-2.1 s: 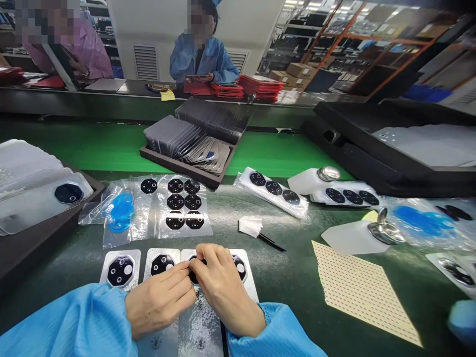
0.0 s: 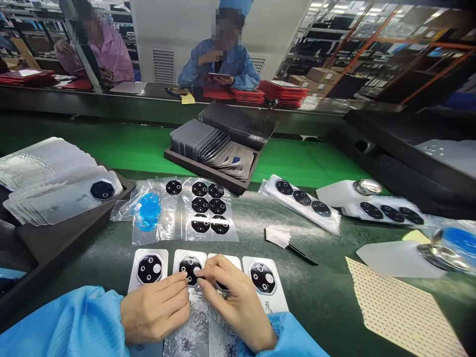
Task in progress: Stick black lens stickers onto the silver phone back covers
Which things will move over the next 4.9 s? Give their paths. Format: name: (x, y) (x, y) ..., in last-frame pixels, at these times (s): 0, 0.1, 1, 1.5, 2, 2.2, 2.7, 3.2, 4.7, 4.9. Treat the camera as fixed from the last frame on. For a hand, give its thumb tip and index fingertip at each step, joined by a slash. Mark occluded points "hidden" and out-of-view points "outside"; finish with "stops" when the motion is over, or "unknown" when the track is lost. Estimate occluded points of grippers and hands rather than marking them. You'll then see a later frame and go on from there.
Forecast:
small black dabbing putty: (196, 275) (189, 276) (188, 282) (188, 281) (189, 280) (197, 270) (209, 247) (216, 271) (179, 268) (179, 268)
left hand: (185, 308)/(189, 306) (185, 308)/(189, 306) (186, 307)/(189, 305) (186, 306)/(188, 306) (186, 307)/(188, 306) (186, 307)/(189, 307) (182, 305)/(184, 308) (174, 292)/(181, 293) (177, 295)/(180, 294) (178, 295)/(180, 295)
right hand: (206, 279)/(196, 279) (202, 277)/(190, 277) (199, 280)/(188, 281) (200, 277)/(190, 280) (201, 277)/(190, 281) (206, 270)/(197, 272) (219, 261)/(210, 249) (221, 261)/(219, 282) (192, 267)/(182, 271) (190, 269)/(180, 274)

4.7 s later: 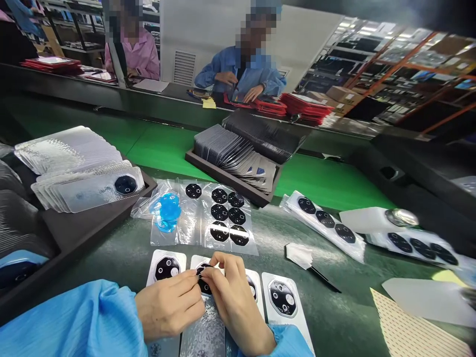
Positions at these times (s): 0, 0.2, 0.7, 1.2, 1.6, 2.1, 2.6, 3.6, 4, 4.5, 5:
small black dabbing putty: (200, 274) (200, 274) (200, 274) (200, 275) (221, 263) (227, 265) (204, 286) (161, 282) (161, 283) (161, 282) (183, 262)
left hand: (196, 301)/(198, 301) (198, 302)/(198, 302) (199, 300)/(199, 300) (199, 299)/(200, 300) (199, 301)/(197, 305) (147, 314)/(156, 313) (153, 313)/(159, 311) (157, 311)/(159, 310) (157, 311)/(160, 309) (157, 310)/(160, 309) (156, 312)/(158, 312)
right hand: (214, 274)/(204, 277) (210, 276)/(200, 280) (210, 274)/(202, 278) (215, 268)/(207, 273) (229, 261)/(220, 265) (231, 262)/(230, 276) (205, 278)/(208, 291) (173, 280)/(164, 287) (174, 277)/(166, 286) (172, 276)/(165, 285) (190, 261)/(182, 263)

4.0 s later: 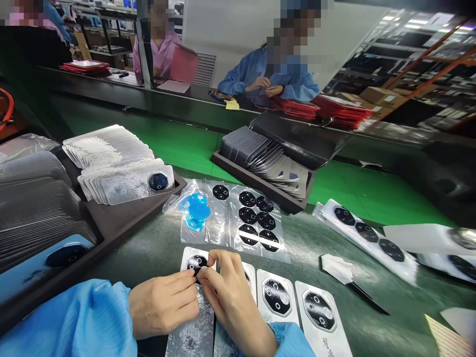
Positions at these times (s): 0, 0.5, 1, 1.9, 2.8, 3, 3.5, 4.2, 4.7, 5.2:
small black dabbing putty: (196, 278) (196, 276) (220, 260) (225, 256) (192, 264) (194, 263) (199, 260) (206, 256) (371, 287) (339, 258)
left hand: (194, 303)/(194, 303) (194, 303)/(195, 302) (193, 304)/(193, 305) (188, 288)/(194, 290) (189, 292)/(191, 291) (190, 291)/(191, 291) (190, 290)/(192, 290) (188, 290)/(193, 293) (183, 286)/(193, 295) (183, 285)/(192, 289)
right hand: (209, 273)/(201, 280) (207, 272)/(200, 280) (228, 259)/(219, 261) (233, 257)/(225, 265) (205, 261)/(198, 267) (201, 262)/(193, 269) (200, 260)/(194, 267) (215, 254)/(209, 259) (382, 294)/(366, 279) (314, 235)/(310, 230)

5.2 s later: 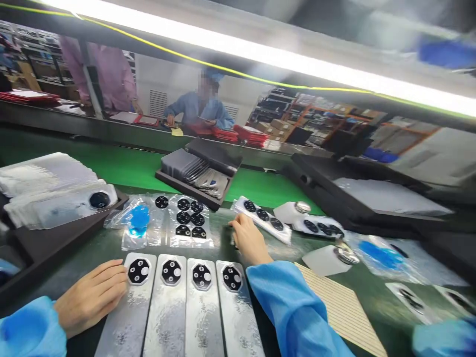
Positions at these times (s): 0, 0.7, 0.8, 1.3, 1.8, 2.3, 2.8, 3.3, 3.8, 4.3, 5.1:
silver phone back cover: (239, 315) (239, 315) (239, 315) (239, 315) (239, 315) (249, 317) (206, 316) (204, 314) (204, 314) (201, 308) (202, 306)
black lens sticker: (199, 233) (199, 233) (199, 233) (199, 233) (199, 233) (199, 233) (200, 233) (201, 234) (200, 235) (223, 270) (222, 266)
small black dabbing putty: (237, 238) (229, 226) stops
left hand: (121, 288)/(130, 290) (121, 278)/(128, 280) (121, 277)/(128, 278) (111, 271)/(120, 262) outside/(238, 331) outside/(235, 289) (212, 316)/(216, 275) (207, 323)/(214, 285) (207, 320)/(214, 282) (200, 299)/(207, 267) (197, 292)/(206, 264)
right hand: (226, 227)/(226, 224) (238, 242)/(232, 229) (241, 252)/(235, 241) (255, 262)/(250, 263) (244, 265)/(239, 263) (247, 261)/(255, 277) (204, 242)/(202, 228) (202, 245)/(202, 227) (204, 244)/(197, 226) (227, 280)/(221, 256) (224, 275)/(221, 255)

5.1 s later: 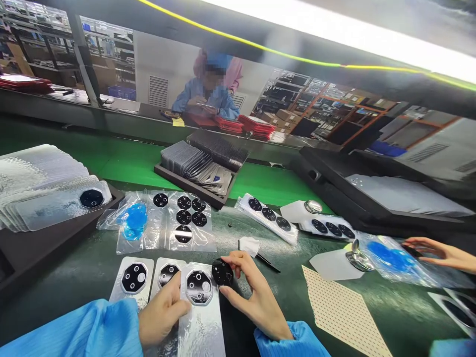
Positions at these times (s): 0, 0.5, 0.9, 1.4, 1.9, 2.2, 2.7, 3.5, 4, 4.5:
silver phone back cover: (200, 319) (200, 319) (199, 319) (199, 318) (199, 319) (199, 319) (194, 322) (188, 329) (184, 325) (182, 338)
black lens sticker: (222, 273) (225, 269) (223, 270) (199, 286) (200, 287) (200, 287) (198, 290) (194, 291) (192, 290) (192, 298)
left hand: (196, 305)/(205, 272) (192, 301)/(201, 276) (193, 302)/(203, 275) (191, 305)/(200, 278) (191, 307)/(199, 275) (192, 308)/(200, 275) (191, 295)/(193, 269) (194, 288)/(200, 267) (189, 274)/(199, 270) (206, 311)/(204, 281)
right hand: (225, 284)/(222, 262) (227, 279)/(224, 260) (225, 281)/(222, 260) (207, 303)/(198, 275) (208, 303)/(198, 277) (208, 304)/(198, 277) (201, 308)/(196, 282) (189, 313)/(192, 282) (210, 277)/(200, 272) (211, 286)/(202, 279)

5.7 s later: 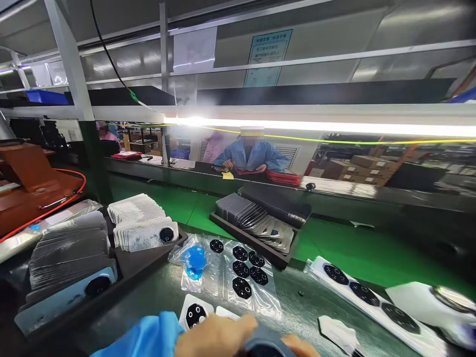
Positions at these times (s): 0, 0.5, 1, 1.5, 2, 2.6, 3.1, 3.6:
silver phone back cover: (262, 347) (187, 269) (152, 232) stops
silver phone back cover: (225, 322) (225, 322) (225, 322) outside outside (260, 355) (258, 327) (254, 324)
black lens sticker: (242, 288) (242, 288) (242, 288) (243, 279) (242, 283) (287, 286) (291, 299) (287, 304)

